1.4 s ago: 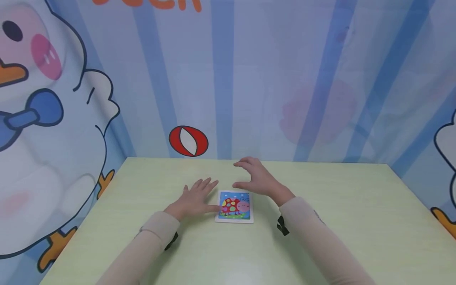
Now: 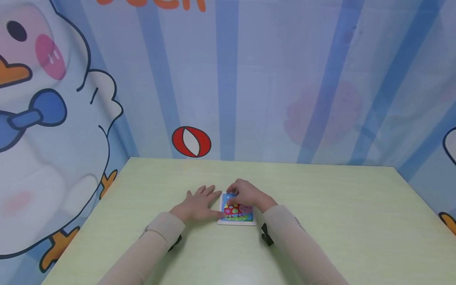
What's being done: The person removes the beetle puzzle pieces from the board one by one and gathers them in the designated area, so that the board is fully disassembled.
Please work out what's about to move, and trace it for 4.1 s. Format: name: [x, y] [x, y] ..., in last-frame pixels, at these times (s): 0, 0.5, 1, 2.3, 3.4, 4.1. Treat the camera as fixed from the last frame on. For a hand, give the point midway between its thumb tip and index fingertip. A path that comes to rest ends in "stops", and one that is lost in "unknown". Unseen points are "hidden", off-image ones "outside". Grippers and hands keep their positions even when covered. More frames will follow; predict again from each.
blue corner puzzle piece with red and yellow patch: [227, 198] [228, 198] [228, 197] [245, 185] [270, 182] [271, 183]
right hand: [226, 193] [227, 194] [227, 193] [245, 178] [268, 174] [269, 177]

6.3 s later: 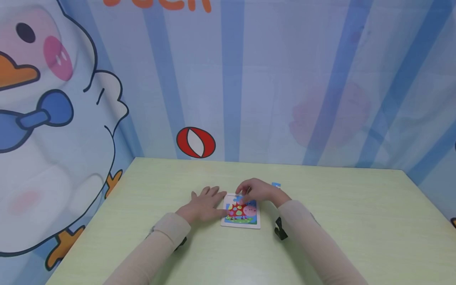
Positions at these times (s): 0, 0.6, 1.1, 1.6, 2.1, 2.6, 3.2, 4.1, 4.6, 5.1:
blue edge puzzle piece with side tabs: [240, 199] [239, 200] [240, 199] [240, 199] [241, 199] [241, 198] [242, 197] [268, 185] [285, 183] [293, 184]
right hand: [237, 194] [236, 197] [236, 198] [236, 198] [237, 194] [240, 193] [241, 191] [266, 179] [282, 177] [289, 178]

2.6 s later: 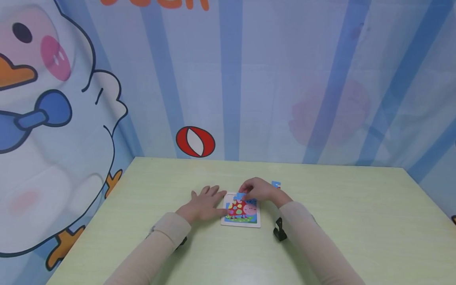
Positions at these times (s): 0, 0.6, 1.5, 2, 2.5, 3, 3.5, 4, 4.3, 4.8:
blue edge puzzle piece with side tabs: [241, 197] [241, 196] [268, 184] [285, 182] [293, 183] stops
right hand: [240, 192] [241, 190] [266, 178] [282, 176] [289, 177] [288, 179] [288, 180] [288, 180] [287, 180] [285, 171]

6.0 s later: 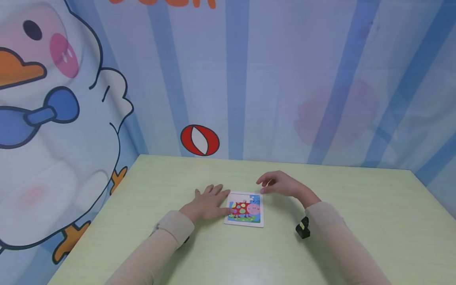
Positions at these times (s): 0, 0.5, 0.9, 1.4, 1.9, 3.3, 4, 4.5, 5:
right hand: [256, 184] [250, 192] [249, 195] [249, 198] [249, 199] [251, 195] [253, 192] [253, 191] [258, 189]

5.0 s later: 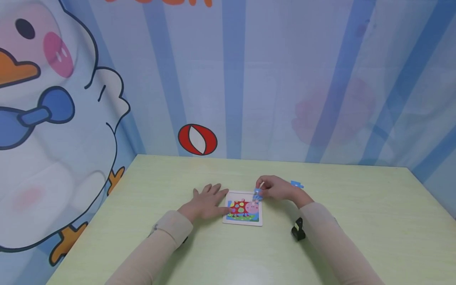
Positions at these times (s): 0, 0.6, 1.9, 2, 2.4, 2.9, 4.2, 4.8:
blue corner puzzle piece with white dots: [257, 194] [284, 186] [314, 186] stops
right hand: [256, 188] [280, 180] [306, 178] [306, 179] [307, 180] [306, 180] [291, 170] [255, 178]

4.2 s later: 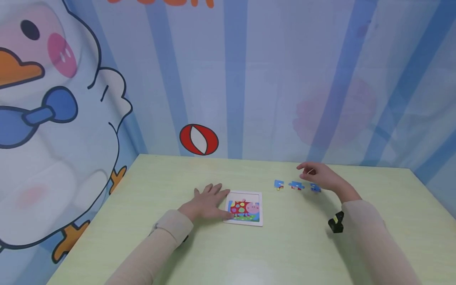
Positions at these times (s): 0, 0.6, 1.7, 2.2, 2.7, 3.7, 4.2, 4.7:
right hand: [292, 171] [256, 178] [233, 195] [233, 198] [234, 201] [233, 200] [232, 196] [236, 194]

